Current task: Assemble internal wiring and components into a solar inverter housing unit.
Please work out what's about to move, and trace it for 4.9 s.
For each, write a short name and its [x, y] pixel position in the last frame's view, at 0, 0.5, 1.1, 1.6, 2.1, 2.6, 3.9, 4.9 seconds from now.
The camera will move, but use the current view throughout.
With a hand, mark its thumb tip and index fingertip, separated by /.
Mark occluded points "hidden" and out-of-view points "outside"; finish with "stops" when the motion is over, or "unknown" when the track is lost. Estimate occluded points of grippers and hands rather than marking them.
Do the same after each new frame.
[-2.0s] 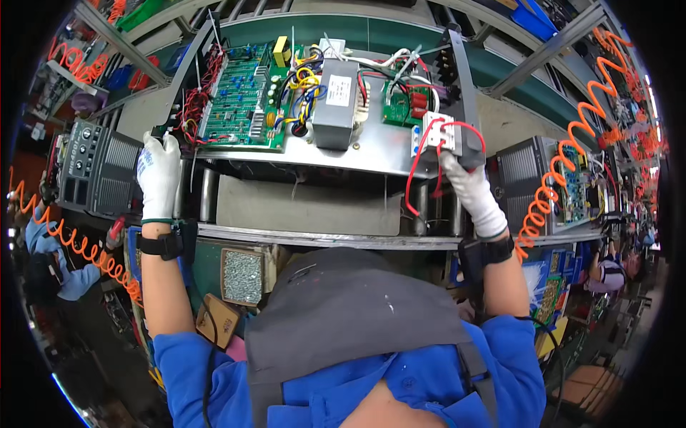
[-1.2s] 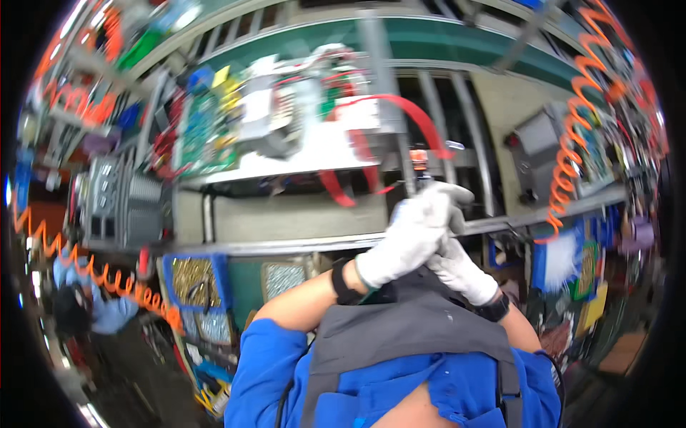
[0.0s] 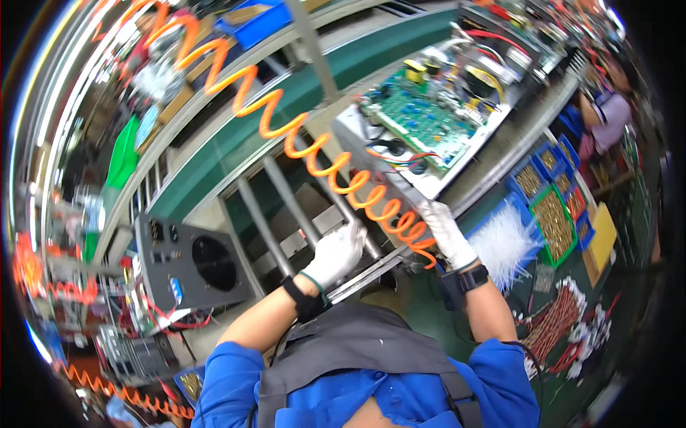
inverter chassis with loose red leads: [180, 273] [180, 273] [180, 273] [171, 284] [162, 288] [174, 280] [164, 299] [164, 299]
inverter chassis with multicolored wire loop: [439, 112] [419, 128] [392, 158] [389, 158] [404, 158] [378, 174] [311, 213] [300, 228]
white zip tie: hidden hidden [291, 301] hidden hidden hidden [342, 278] hidden
left hand: [367, 232]/[362, 227] [368, 253]/[376, 240] [336, 307]/[335, 306] [206, 285]/[204, 284] [217, 287]/[215, 291] [198, 282]/[196, 277] [273, 283]/[264, 269] [281, 300]/[282, 290]
right hand: [418, 202]/[418, 215] [377, 257]/[371, 246] [437, 256]/[437, 236] [475, 186]/[465, 178] [461, 112]/[458, 110] [479, 123]/[478, 107] [365, 293]/[358, 280] [290, 296]/[283, 288]

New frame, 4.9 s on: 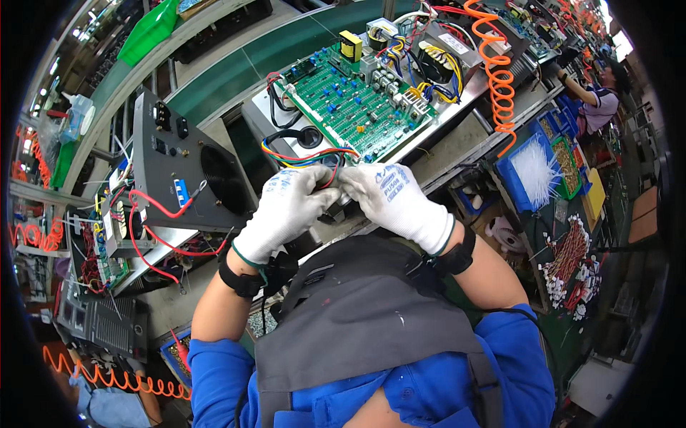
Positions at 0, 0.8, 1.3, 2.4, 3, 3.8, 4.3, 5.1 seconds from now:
white zip tie: hidden [329, 190] hidden [355, 206] [356, 208] stops
left hand: [333, 197]/[330, 188] [307, 212]/[303, 185] [330, 212]/[330, 183] [340, 208]/[342, 201] [342, 215]/[343, 208] stops
right hand: [352, 187]/[342, 177] [353, 202]/[354, 200] [346, 206]/[348, 201] [365, 208]/[360, 194] [362, 214]/[359, 200] [358, 220]/[355, 200] [358, 217]/[357, 199] [360, 222]/[357, 207]

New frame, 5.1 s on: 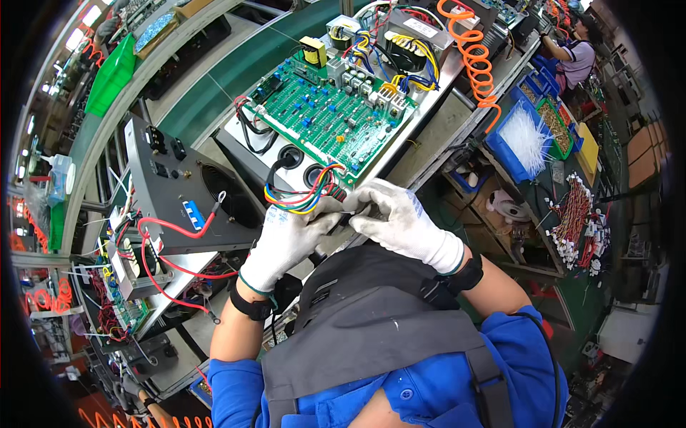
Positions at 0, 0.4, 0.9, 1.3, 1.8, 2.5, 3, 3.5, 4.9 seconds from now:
inverter chassis with multicolored wire loop: [357, 91] [357, 91] [357, 91] [357, 91] [357, 91] [373, 75] [371, 76] [377, 67] [383, 80]
white zip tie: [348, 215] hidden hidden hidden [371, 207] stops
left hand: [336, 221]/[337, 211] [333, 208]/[329, 191] [346, 239]/[357, 218] [376, 218]/[373, 214] [299, 205]/[286, 180] [241, 130]/[232, 118] [228, 120]/[229, 113] [217, 153]/[208, 141] [368, 23]/[338, 7]
right hand: [356, 222]/[351, 209] [346, 245]/[333, 242] [346, 196]/[312, 191] [329, 193]/[306, 181] [344, 164]/[305, 142] outside [464, 12]/[455, 0] [464, 4]/outside [466, 6]/outside

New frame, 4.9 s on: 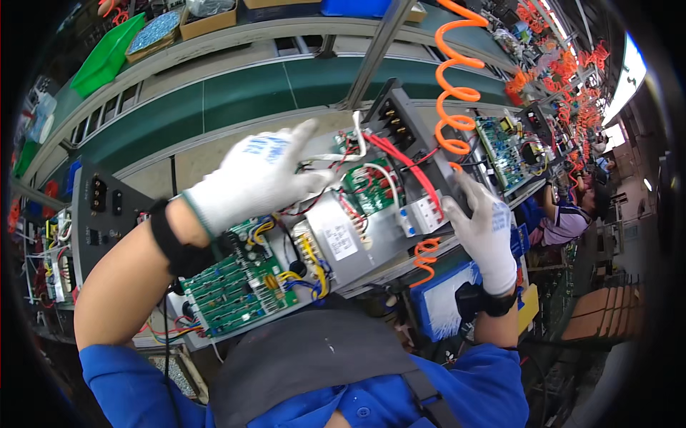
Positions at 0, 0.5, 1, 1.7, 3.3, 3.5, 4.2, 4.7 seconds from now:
inverter chassis with multicolored wire loop: [305, 235] [285, 231] stops
left hand: [313, 179]/[302, 130] [279, 168]/[289, 156] [180, 297]/[185, 275] [179, 290]/[185, 275] [179, 282]/[181, 264] [184, 285]/[184, 267] [179, 280]/[180, 261] [177, 280]/[175, 255]
right hand: [452, 195]/[458, 175] [345, 128]/[338, 117] [347, 147]/[356, 136] [358, 117]/[364, 114] [364, 145]/[373, 138] [370, 146]/[380, 140] [371, 141]/[368, 137] [366, 155]/[357, 142]

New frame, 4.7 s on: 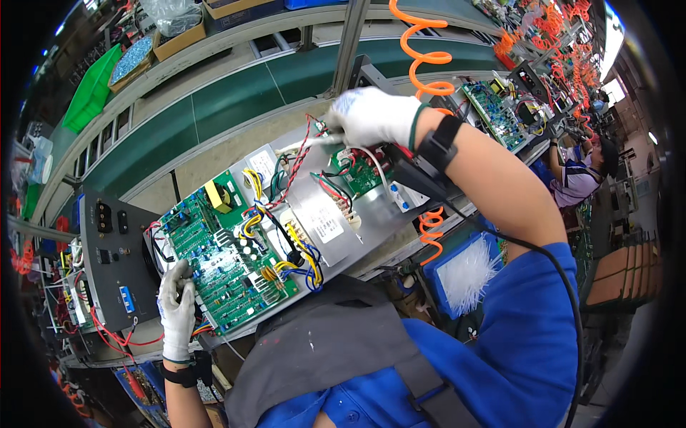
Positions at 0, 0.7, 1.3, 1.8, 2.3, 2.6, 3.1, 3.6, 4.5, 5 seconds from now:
left hand: [188, 285]/[183, 262] [194, 291]/[190, 268] [192, 291]/[189, 269] [191, 284]/[185, 262] [213, 275]/[206, 251] [219, 277]/[210, 252] [218, 271]/[209, 246] [222, 282]/[210, 252] [197, 297]/[188, 269] [256, 216]/[247, 174]
right hand: [350, 137]/[340, 126] [356, 151]/[354, 149] [355, 156]/[352, 153] [351, 155]/[341, 147] [373, 154]/[347, 140] [381, 149]/[369, 142] [375, 146]/[362, 142] [370, 134]/[358, 134] [354, 165]/[349, 154] [288, 118]/[263, 89]

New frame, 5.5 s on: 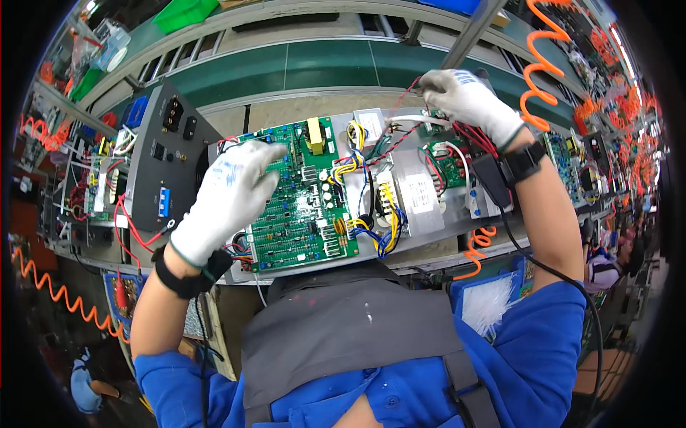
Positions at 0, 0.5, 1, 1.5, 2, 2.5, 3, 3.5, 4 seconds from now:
twisted wire harness with white connectors: hidden hidden hidden hidden [464, 367] [462, 370] [437, 314] [336, 301] [364, 291]
left hand: [275, 179]/[283, 150] [257, 266]/[248, 233] [252, 258]/[243, 224] [332, 259]/[351, 231] [414, 325]/[429, 315] [453, 376]/[461, 358] [431, 342]/[431, 336] [326, 315]/[328, 307] [368, 308]/[372, 275]
right hand: [422, 91]/[420, 86] [345, 164]/[357, 151] [345, 165]/[351, 146] [540, 355]/[547, 345] [464, 376]/[465, 379] [460, 373]/[458, 368] [413, 355]/[409, 335] [345, 311]/[346, 295] [378, 288]/[373, 306]

